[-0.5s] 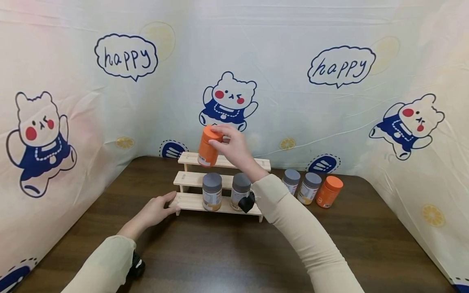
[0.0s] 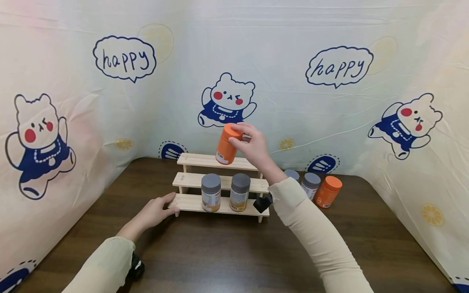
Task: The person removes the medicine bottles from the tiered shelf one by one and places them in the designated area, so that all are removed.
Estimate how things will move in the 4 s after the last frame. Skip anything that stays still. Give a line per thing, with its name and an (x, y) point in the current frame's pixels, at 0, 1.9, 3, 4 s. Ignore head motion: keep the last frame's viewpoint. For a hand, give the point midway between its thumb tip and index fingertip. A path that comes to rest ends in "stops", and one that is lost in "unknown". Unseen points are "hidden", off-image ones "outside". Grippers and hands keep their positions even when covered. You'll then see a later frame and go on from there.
orange medicine bottle: (229, 144) (286, 189) (292, 200) (292, 200)
right hand: (223, 131) (282, 179) (287, 191) (287, 191)

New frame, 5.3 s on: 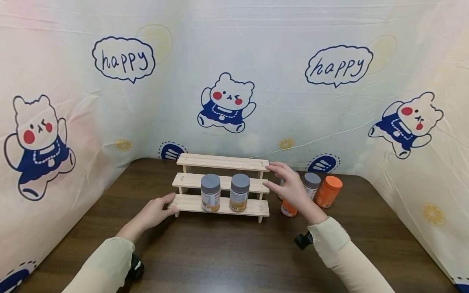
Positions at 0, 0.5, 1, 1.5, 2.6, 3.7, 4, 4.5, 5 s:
gray-lidded medicine bottle: (239, 193) (239, 193) (239, 193) (239, 193) (247, 187) (303, 176) (317, 182) (328, 193) (319, 202)
right hand: (258, 176) (241, 181) (232, 186) (230, 186) (239, 178) (301, 165) (315, 170) (325, 181) (315, 192)

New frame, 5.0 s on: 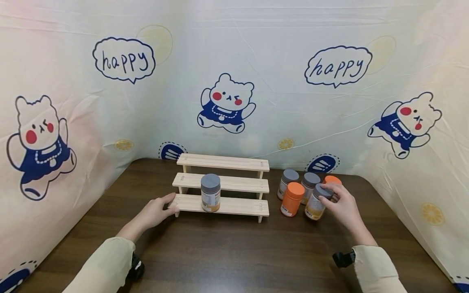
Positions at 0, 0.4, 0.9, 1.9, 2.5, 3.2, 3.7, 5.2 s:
right hand: (314, 192) (310, 194) (309, 194) (313, 184) (289, 172) (245, 169) (218, 176) (201, 187)

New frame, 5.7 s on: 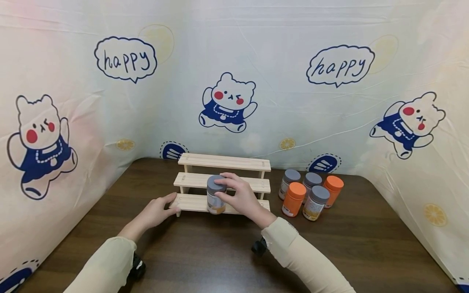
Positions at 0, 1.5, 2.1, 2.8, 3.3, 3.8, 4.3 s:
gray-lidded medicine bottle: (216, 195) (269, 181) (301, 175) (337, 178) (350, 188) (344, 202) (339, 207)
right hand: (208, 189) (267, 172) (302, 166) (340, 168) (350, 177) (342, 189) (336, 195)

